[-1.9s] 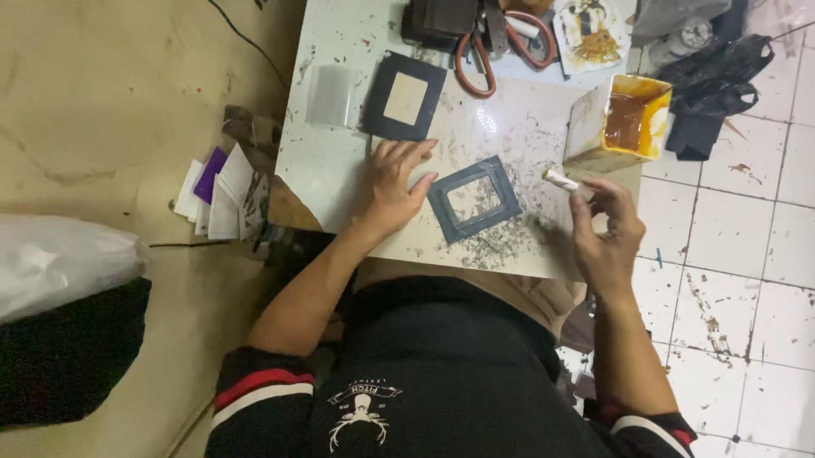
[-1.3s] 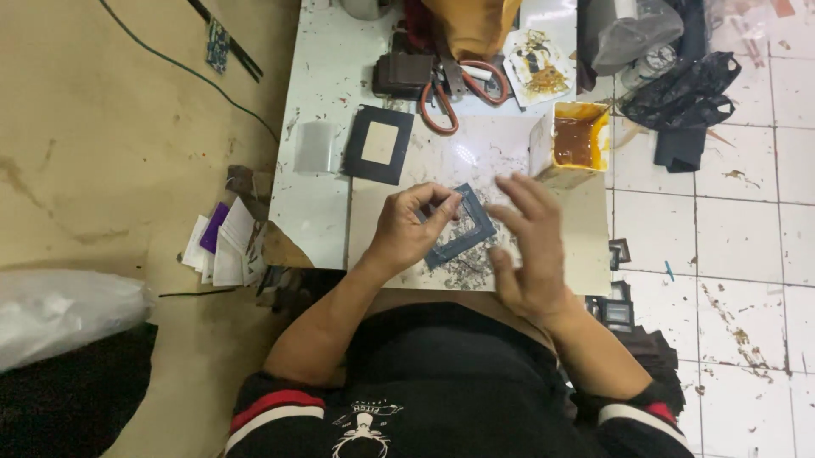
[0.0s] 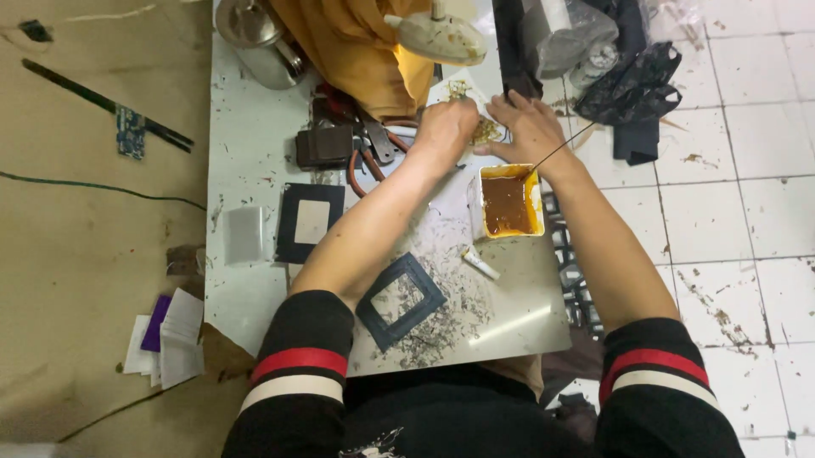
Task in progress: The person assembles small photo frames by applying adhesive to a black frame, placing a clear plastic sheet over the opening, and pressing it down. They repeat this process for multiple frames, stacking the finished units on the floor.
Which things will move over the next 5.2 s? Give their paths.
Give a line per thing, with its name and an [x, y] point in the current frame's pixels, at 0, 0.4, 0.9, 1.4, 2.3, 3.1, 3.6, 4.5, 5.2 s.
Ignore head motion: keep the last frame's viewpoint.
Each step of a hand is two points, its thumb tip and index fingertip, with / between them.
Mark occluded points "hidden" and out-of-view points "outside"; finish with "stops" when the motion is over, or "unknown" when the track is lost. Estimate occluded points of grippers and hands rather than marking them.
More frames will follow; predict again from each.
left hand: [466, 122]/[463, 124] [469, 148]/[459, 161] [470, 131]/[457, 147] [474, 136]/[469, 142] [465, 129]/[470, 134] [466, 158]/[465, 157] [462, 175]/[458, 167] [462, 136]/[461, 118] [189, 287]/[205, 271]

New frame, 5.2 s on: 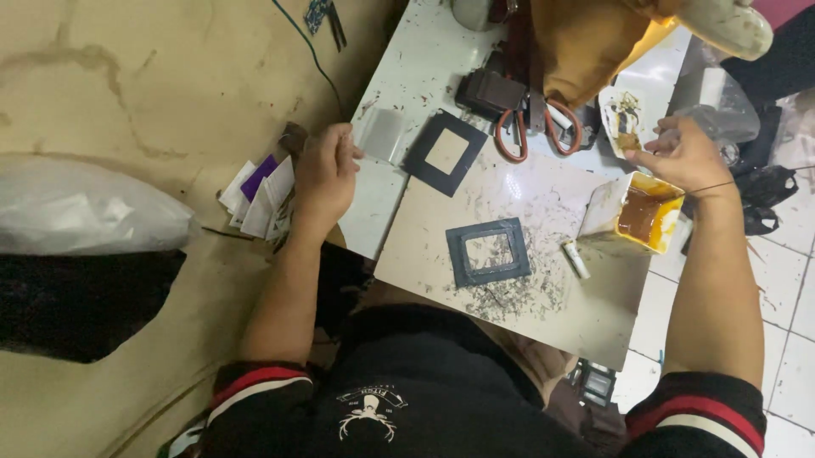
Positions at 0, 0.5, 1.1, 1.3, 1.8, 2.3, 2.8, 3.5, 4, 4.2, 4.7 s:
clear plastic sheet: hidden [384, 127] [455, 246] [476, 294] [581, 305] [556, 297] [486, 270] [483, 245] stops
left hand: [345, 137]/[355, 134] [388, 144]/[367, 136] [440, 268]/[442, 241] [466, 311]/[472, 272] [457, 262]/[464, 206] [450, 260]/[459, 211] [470, 263]/[467, 269] [469, 238]/[454, 245] stops
right hand: [627, 154]/[659, 126] [681, 132]/[667, 134] [564, 276]/[574, 249] [488, 313]/[495, 316] [597, 320]/[602, 311] [576, 315]/[577, 304] [496, 283]/[500, 263] [510, 246]/[516, 264] stops

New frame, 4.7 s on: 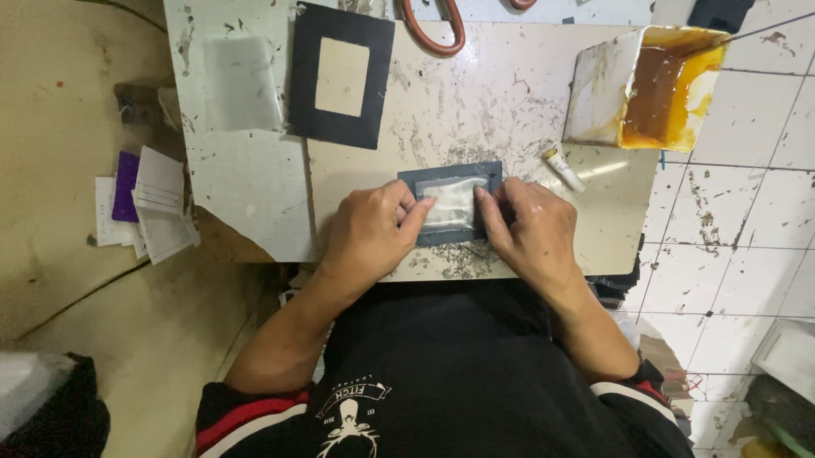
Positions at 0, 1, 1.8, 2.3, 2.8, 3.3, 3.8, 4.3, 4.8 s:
clear plastic sheet: [448, 205] [442, 205] [467, 196] [455, 194] stops
left hand: [427, 205]/[409, 217] [415, 218]/[417, 204] [467, 229]/[466, 202] [433, 258]/[431, 241] [428, 260]/[420, 242] [425, 222]/[424, 191] [449, 223]/[449, 195] [431, 218]/[432, 191] [444, 237]/[452, 228]
right hand: [482, 194]/[503, 211] [449, 192]/[482, 147] [490, 222]/[512, 170] [483, 223]/[495, 165] [433, 183]/[444, 104] [459, 185]/[487, 123] [465, 183]/[491, 133] [487, 183]/[517, 138] [495, 222]/[517, 167]

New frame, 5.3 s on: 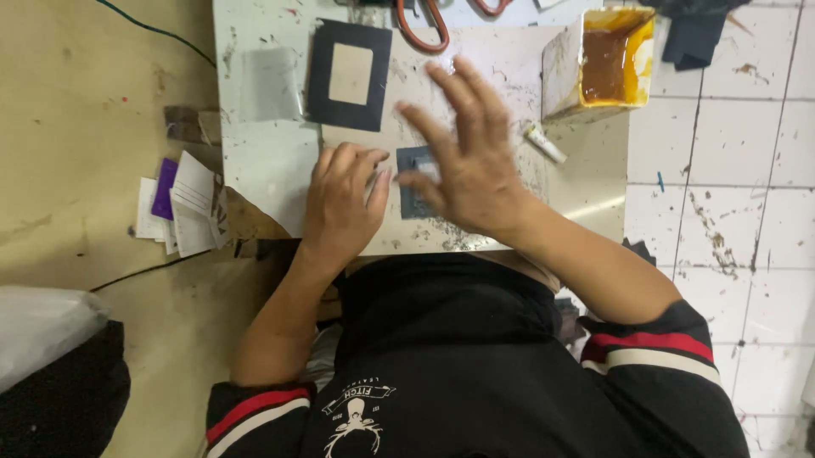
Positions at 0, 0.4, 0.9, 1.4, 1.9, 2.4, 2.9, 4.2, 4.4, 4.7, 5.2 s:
black rectangular frame: [427, 182] [427, 182] [427, 182] [441, 192] [801, 193] [740, 190] [652, 166] hidden hidden hidden hidden
black rectangular frame: [350, 74] [350, 74] [350, 74] [350, 74] [350, 74] [350, 74] [350, 74] [343, 77] [344, 76] [368, 95] [424, 180]
white glue applicator stick: [545, 144] [545, 144] [545, 144] [545, 144] [545, 144] [545, 144] [545, 144] [538, 145] [561, 150] [684, 68] [604, 53]
clear plastic sheet: [448, 178] [448, 177] [448, 177] [440, 182] [756, 181] [713, 188] [638, 165] hidden hidden hidden hidden
left hand: [385, 172]/[383, 153] [409, 161]/[399, 151] [406, 165]/[400, 153] [408, 192]/[415, 185] [460, 178]/[444, 195] [488, 169]/[468, 203] [476, 171]/[465, 195] [343, 137]/[349, 125] [344, 127]/[347, 128] [340, 128]/[354, 102] [405, 140]/[436, 124]
right hand: [391, 178]/[402, 100] [485, 125]/[429, 50] [452, 144]/[432, 104] [434, 212]/[450, 197] outside [783, 199]/[791, 199] [672, 188]/[658, 196] [543, 161]/[567, 151] [558, 162]/[573, 150] [677, 62]/[695, 42] [608, 47]/[613, 31]

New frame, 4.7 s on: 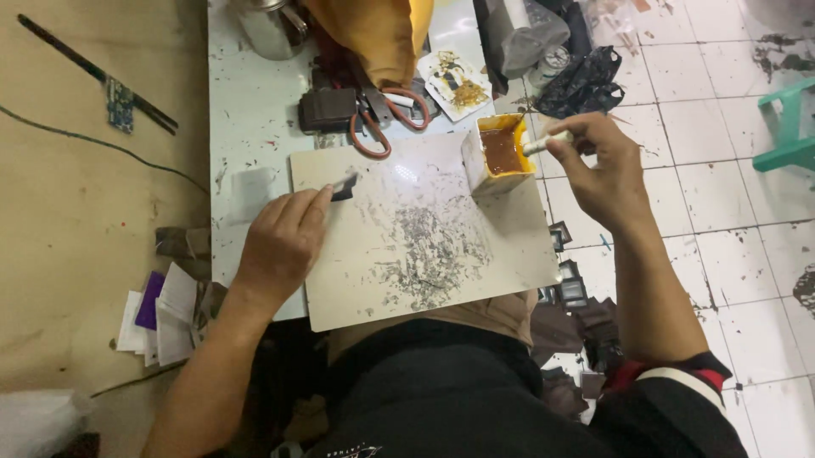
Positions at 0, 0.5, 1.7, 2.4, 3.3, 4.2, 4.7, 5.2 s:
black rectangular frame: [339, 188] [392, 251] [398, 246] [393, 245] [405, 260] [393, 254] [397, 251] [397, 249]
white glue applicator stick: [548, 142] [502, 142] [387, 211] [378, 221] [400, 243] [371, 241] [383, 264] [481, 195]
left hand: [319, 214]/[328, 193] [372, 221]/[394, 206] [362, 225]/[361, 211] [362, 226]/[364, 216] [393, 219]/[408, 214] [358, 248]/[351, 230] [358, 249]/[356, 243] [366, 257]/[367, 248]
right hand: [543, 140]/[549, 127] [504, 139]/[504, 129] [389, 206]/[386, 198] [382, 216]/[384, 212] [405, 241]/[402, 236] [374, 237]/[373, 237] [386, 260]/[382, 259] [510, 193]/[497, 191]

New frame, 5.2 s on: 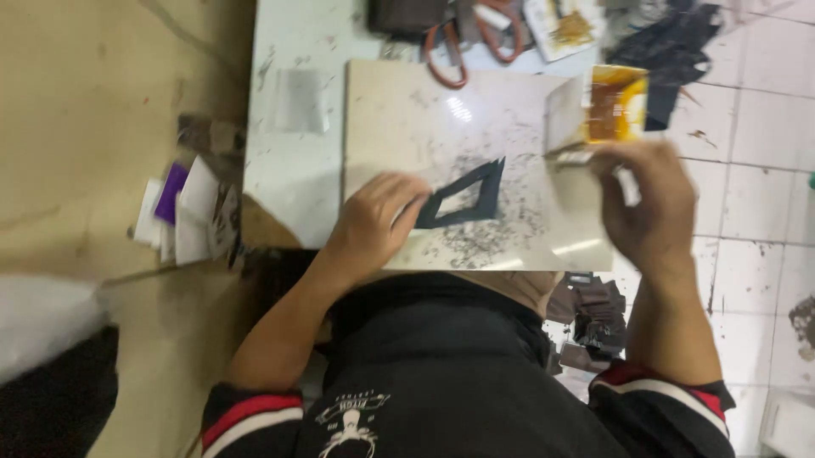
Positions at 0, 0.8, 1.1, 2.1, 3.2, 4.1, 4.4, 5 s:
black rectangular frame: [461, 198] [442, 194] [441, 194] [441, 194] [446, 204] [439, 203] [446, 198] [448, 208]
white glue applicator stick: [577, 158] [624, 102] [595, 153] [429, 175] [443, 193] [427, 208] [454, 216] [634, 182]
left hand: [423, 200]/[428, 191] [414, 155]/[423, 132] [403, 164]/[406, 148] [403, 167]/[409, 156] [402, 208]/[397, 192] [399, 184]/[405, 178] stops
right hand: [610, 163]/[599, 157] [632, 99]/[626, 96] [603, 139]/[599, 133] [432, 170]/[435, 161] [447, 189]/[455, 191] [429, 201]/[430, 200] [463, 212]/[463, 205] [637, 194]/[647, 194]

